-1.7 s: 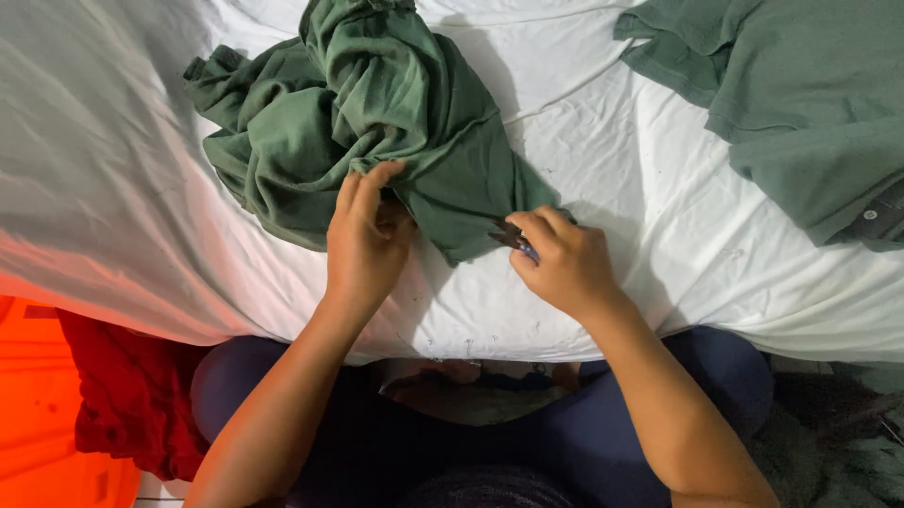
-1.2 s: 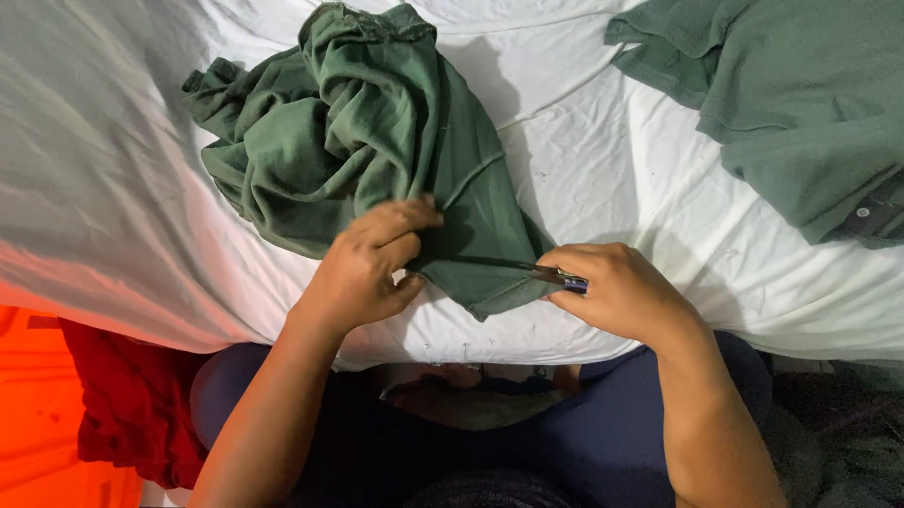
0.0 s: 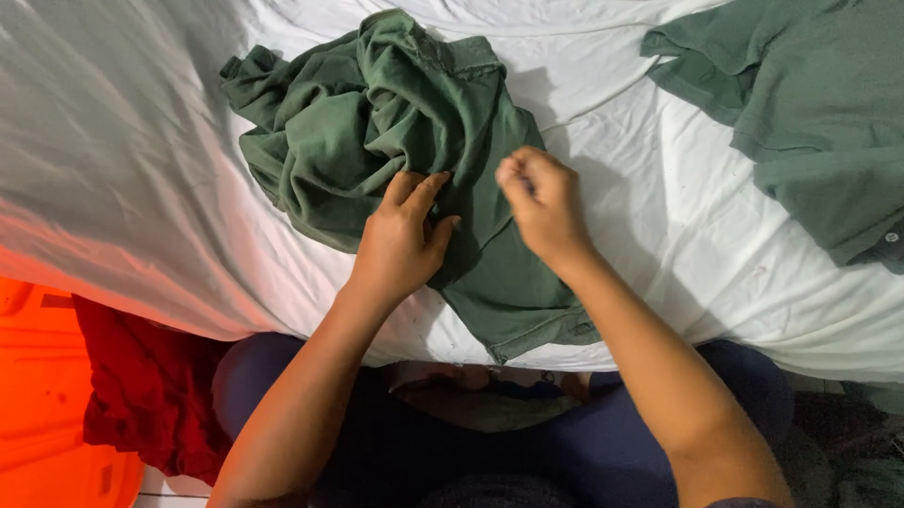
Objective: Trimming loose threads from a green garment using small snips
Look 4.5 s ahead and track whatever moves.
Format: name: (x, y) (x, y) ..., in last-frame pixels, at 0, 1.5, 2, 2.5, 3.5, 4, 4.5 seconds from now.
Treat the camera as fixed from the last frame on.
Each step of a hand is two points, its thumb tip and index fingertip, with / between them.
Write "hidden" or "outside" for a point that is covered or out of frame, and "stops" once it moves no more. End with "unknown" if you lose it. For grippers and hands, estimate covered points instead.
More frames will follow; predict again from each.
green shirt: (403, 162) (419, 169) (416, 170) (414, 147) (405, 144) (415, 143) (407, 140)
small thread snips with purple handle: (524, 183) (497, 414) (587, 282) (675, 204) (615, 183) (609, 154) (588, 215)
left hand: (448, 220)/(445, 177) (426, 173)/(432, 173) (441, 235)/(452, 220) (463, 252)/(466, 248) (444, 192)/(448, 191) (446, 199)/(440, 194) (409, 186)/(404, 196)
right hand: (501, 175)/(503, 185) (492, 432)/(473, 420) (576, 324)/(571, 283) (635, 217)/(630, 194) (577, 187)/(584, 184) (573, 170)/(574, 156) (550, 203)/(561, 193)

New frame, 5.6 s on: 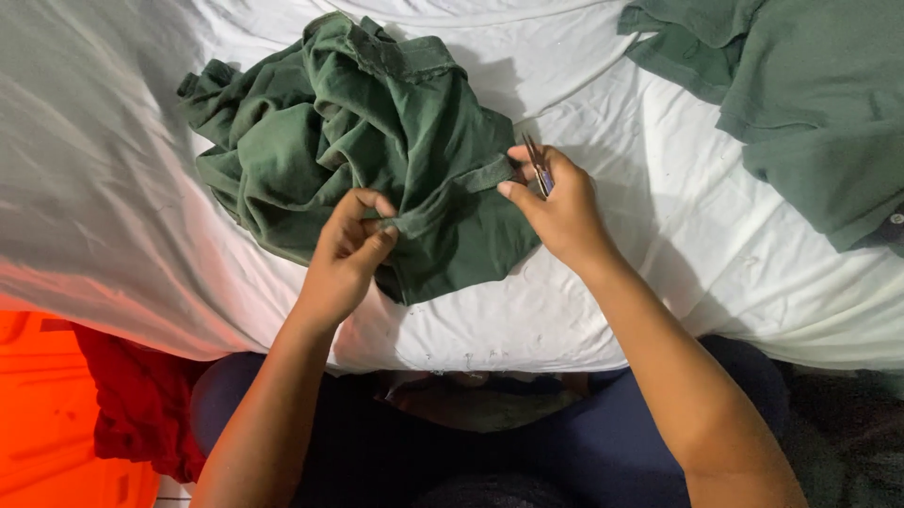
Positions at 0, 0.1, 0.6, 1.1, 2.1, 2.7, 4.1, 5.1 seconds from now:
green shirt: (364, 155) (366, 157) (358, 155) (360, 156) (358, 156) (361, 156) (367, 156) (382, 160)
small thread snips with purple handle: (540, 169) (542, 171) (499, 197) (575, 159) (550, 172) (550, 245) (579, 202) (683, 177)
left hand: (389, 230)/(389, 211) (391, 241)/(401, 208) (408, 265)/(438, 234) (404, 264)/(431, 236) (411, 268)/(439, 242) (416, 271)/(443, 256) (399, 232)/(385, 212) (382, 238)/(395, 192)
right hand: (508, 186)/(518, 156) (522, 194)/(515, 167) (474, 196)/(468, 179) (537, 172)/(538, 190) (524, 173)/(520, 183) (504, 255)/(498, 254) (544, 201)/(556, 236) (652, 168)/(668, 138)

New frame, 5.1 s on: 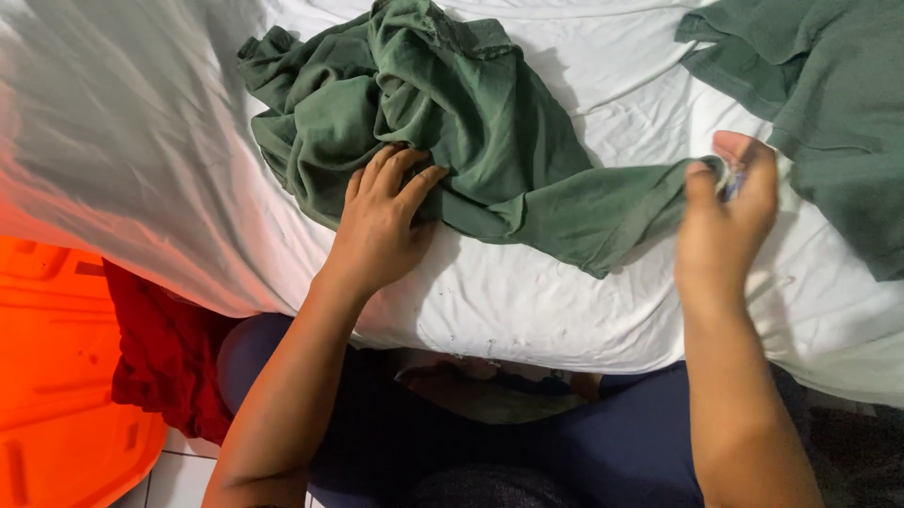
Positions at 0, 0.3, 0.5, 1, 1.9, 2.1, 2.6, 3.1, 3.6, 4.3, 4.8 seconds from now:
green shirt: (431, 138) (424, 129) (431, 133) (479, 106) (515, 90) (521, 115) (517, 129) (513, 131) (512, 139) stops
small thread snips with purple handle: (732, 183) (555, 237) (588, 221) (765, 176) (672, 138) (630, 230) (629, 212) (620, 160) (564, 263) (605, 284) (597, 250)
left hand: (420, 216)/(439, 171) (460, 213)/(465, 198) (485, 247)/(466, 195) (323, 166)/(323, 134) (304, 147)/(332, 167) (276, 182)/(286, 146) (354, 239)/(379, 216) (359, 234)/(372, 228) (417, 233)/(445, 207) (508, 231)/(515, 218) (520, 228)/(509, 232)
right hand: (700, 172)/(721, 143) (507, 238)/(537, 199) (556, 211)/(560, 203) (723, 147)/(738, 148) (651, 143)/(657, 105) (615, 251)/(621, 231) (602, 213)/(602, 202) (585, 162)/(585, 169) (565, 253)/(563, 257) (574, 279)/(570, 278) (574, 248)/(576, 246)

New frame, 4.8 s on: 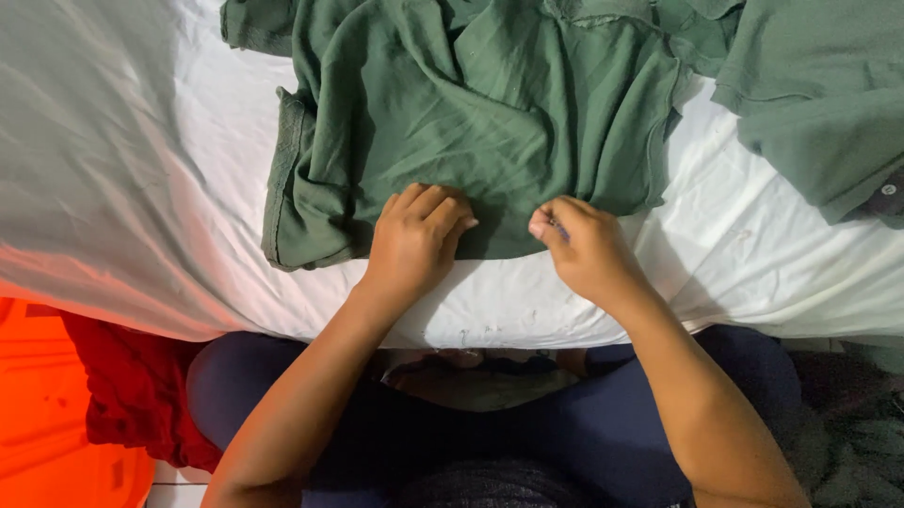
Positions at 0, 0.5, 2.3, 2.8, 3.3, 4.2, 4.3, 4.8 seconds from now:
green shirt: (469, 124) (469, 124) (469, 124) (469, 124) (465, 99) (469, 96) (473, 99) (473, 106)
small thread snips with purple handle: (558, 227) (633, 213) (513, 237) (453, 247) (601, 187) (567, 180) (578, 176) (539, 222)
left hand: (475, 215)/(465, 220) (495, 273)/(475, 269) (460, 506)/(505, 483) unknown
right hand: (535, 228)/(537, 226) (594, 214)/(590, 203) (497, 237)/(499, 235) (447, 260)/(441, 230) (567, 186)/(574, 182) (534, 182)/(532, 177) (544, 175)/(541, 176) (512, 219)/(504, 190)

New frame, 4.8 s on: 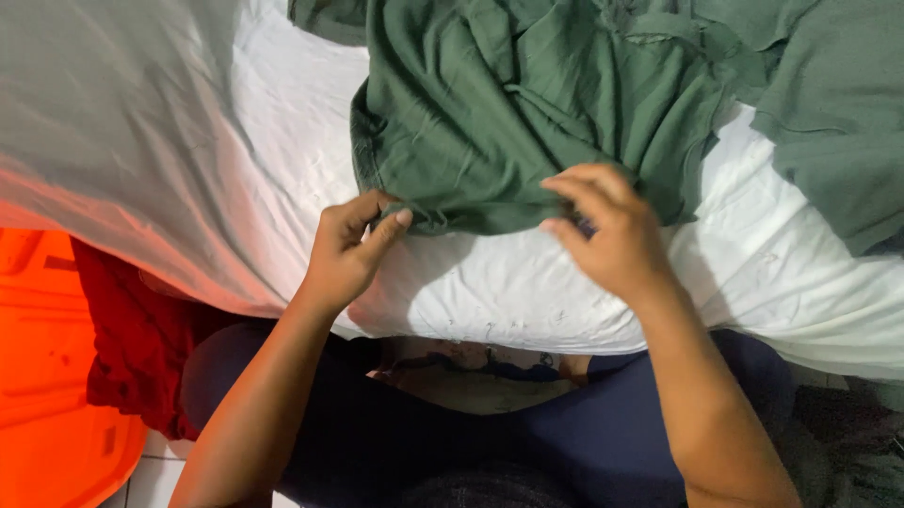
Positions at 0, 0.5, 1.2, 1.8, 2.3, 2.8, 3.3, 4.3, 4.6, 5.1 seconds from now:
green shirt: (523, 106) (536, 111) (591, 137) outside (503, 127) (483, 156) (478, 159) (488, 144) stops
small thread snips with purple handle: (581, 223) (503, 274) hidden hidden (621, 241) (631, 252) (551, 264) (578, 253) (650, 232) (567, 263)
left hand: (410, 211)/(408, 229) (482, 275)/(482, 250) (412, 199)/(397, 177) outside (383, 241)/(398, 224) (372, 250)/(381, 239) (378, 258)/(384, 242) (396, 240)/(399, 239) (352, 243)/(380, 242) (346, 251)/(351, 242)
right hand: (553, 217)/(550, 188) (478, 291)/(485, 234) (792, 326)/(871, 302) outside/(891, 2) (604, 262)/(601, 214) (603, 254)/(601, 236) (544, 256)/(541, 258) (574, 250)/(565, 240) (630, 225)/(632, 216) (568, 256)/(563, 257)

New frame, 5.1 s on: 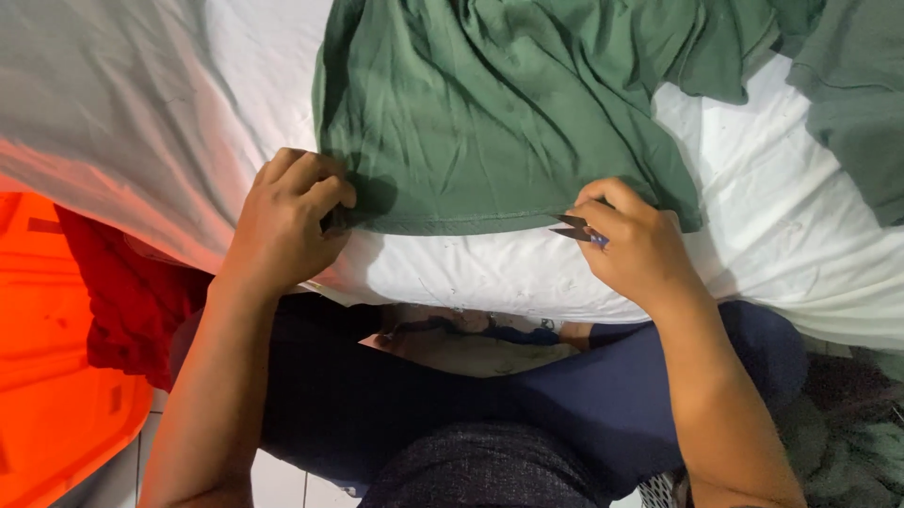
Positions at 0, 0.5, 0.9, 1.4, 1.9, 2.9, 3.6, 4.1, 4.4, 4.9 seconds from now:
green shirt: (506, 102) (511, 96) (529, 91) (522, 88) (549, 80) (547, 91) (538, 108) (535, 129) (534, 124) (526, 119)
small thread snips with purple handle: (579, 231) (552, 228) (523, 246) (538, 229) (501, 249) (520, 296) (599, 246) (563, 297) (571, 142) (591, 81)
left hand: (344, 215)/(348, 206) (361, 225)/(359, 208) (381, 237)/(406, 183) (373, 183)/(392, 164) (457, 203)/(454, 196) (393, 167)/(407, 166) (411, 193)/(402, 146) (387, 255)/(394, 185) (425, 215)/(397, 189) (399, 181)/(392, 176)
right hand: (580, 223)/(575, 224) (558, 222)/(558, 221) (524, 245)/(506, 214) (533, 219)/(526, 219) (457, 260)/(491, 207) (487, 283)/(471, 263) (557, 271)/(562, 262) (556, 308)/(550, 304) (540, 150)/(546, 144) (550, 92)/(544, 109)

